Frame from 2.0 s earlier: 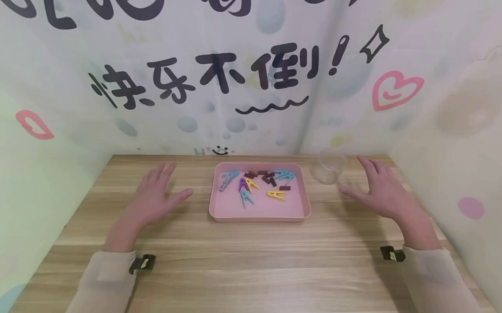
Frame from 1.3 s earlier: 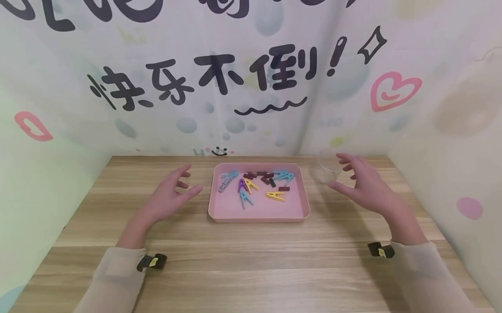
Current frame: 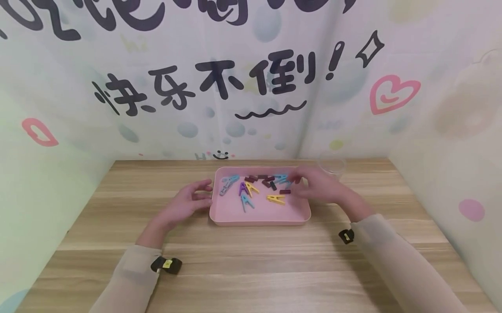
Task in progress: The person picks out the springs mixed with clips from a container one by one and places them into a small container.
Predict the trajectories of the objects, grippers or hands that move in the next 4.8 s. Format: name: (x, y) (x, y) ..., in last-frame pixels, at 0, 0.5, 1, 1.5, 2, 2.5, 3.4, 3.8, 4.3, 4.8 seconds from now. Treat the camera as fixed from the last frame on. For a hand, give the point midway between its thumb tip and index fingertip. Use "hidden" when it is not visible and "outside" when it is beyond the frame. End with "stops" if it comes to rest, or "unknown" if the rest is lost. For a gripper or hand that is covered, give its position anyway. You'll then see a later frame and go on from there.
small dark brown spring: (285, 191) (285, 191) (285, 191) (285, 191) (285, 192) (288, 186) (311, 173) (322, 167) (330, 161) (331, 159)
right hand: (289, 186) (285, 190) (283, 193) (282, 196) (281, 196) (285, 192) (308, 177) (319, 171) (328, 165) (328, 162)

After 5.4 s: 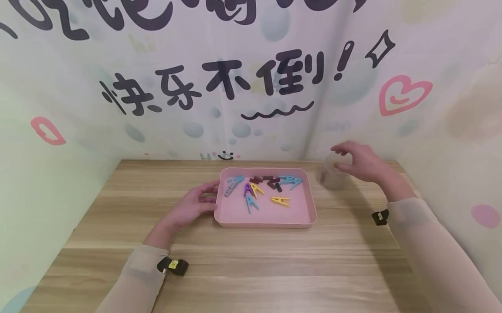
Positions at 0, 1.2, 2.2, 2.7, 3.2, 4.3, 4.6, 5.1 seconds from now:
right hand: (333, 158) (313, 164) (290, 179) (281, 184) (276, 189) stops

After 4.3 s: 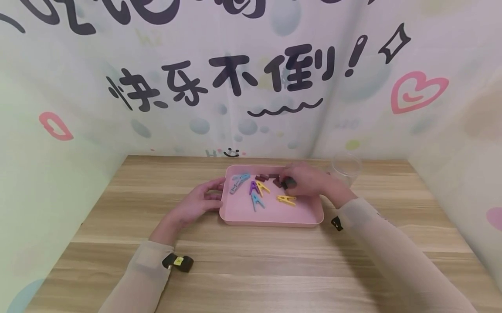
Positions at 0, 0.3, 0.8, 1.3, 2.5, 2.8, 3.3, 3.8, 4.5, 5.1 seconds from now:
small blackish spring: (285, 185) (285, 185) (286, 184) (290, 181) (317, 170) (325, 168) (340, 162) (348, 161) (345, 182) hidden
right hand: (282, 188) (282, 188) (282, 188) (287, 185) (317, 171) (324, 170) (339, 164) (347, 162) (341, 156) (325, 159)

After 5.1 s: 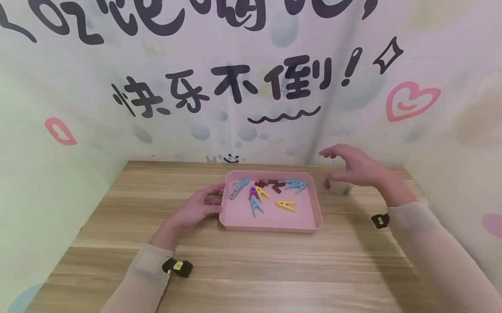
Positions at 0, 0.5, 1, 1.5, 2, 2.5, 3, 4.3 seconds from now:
small brown spring: (277, 189) (277, 189) (277, 189) (277, 189) (277, 189) (277, 189) (277, 189) (287, 184)
right hand: (323, 165) (307, 171) (293, 177) (282, 183) (272, 189) (270, 191) (271, 192) (283, 187)

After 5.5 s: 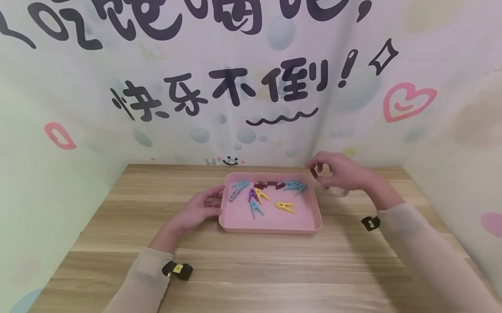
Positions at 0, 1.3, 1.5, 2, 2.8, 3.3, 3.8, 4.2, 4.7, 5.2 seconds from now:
small brown spring: (314, 173) (342, 169) (339, 175) hidden hidden hidden hidden hidden hidden hidden
right hand: (312, 174) (339, 168) (341, 168) (331, 162) (307, 172) (295, 180) (286, 187) (283, 190) (279, 192) (277, 198)

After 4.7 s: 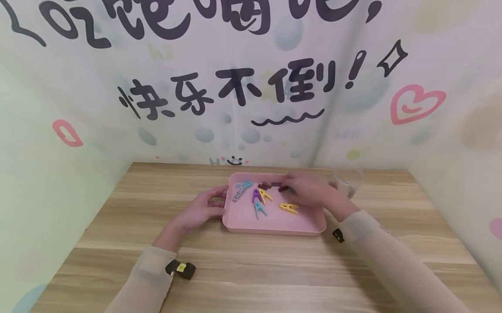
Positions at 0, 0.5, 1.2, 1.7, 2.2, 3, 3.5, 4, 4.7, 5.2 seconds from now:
small reddish-brown spring: (283, 188) (283, 194) (286, 195) (289, 194) (301, 190) (326, 178) (339, 173) (349, 171) (348, 181) hidden
right hand: (283, 193) (281, 199) (280, 197) (286, 198) (301, 192) (325, 180) (339, 175) (348, 174) (347, 170) (336, 166)

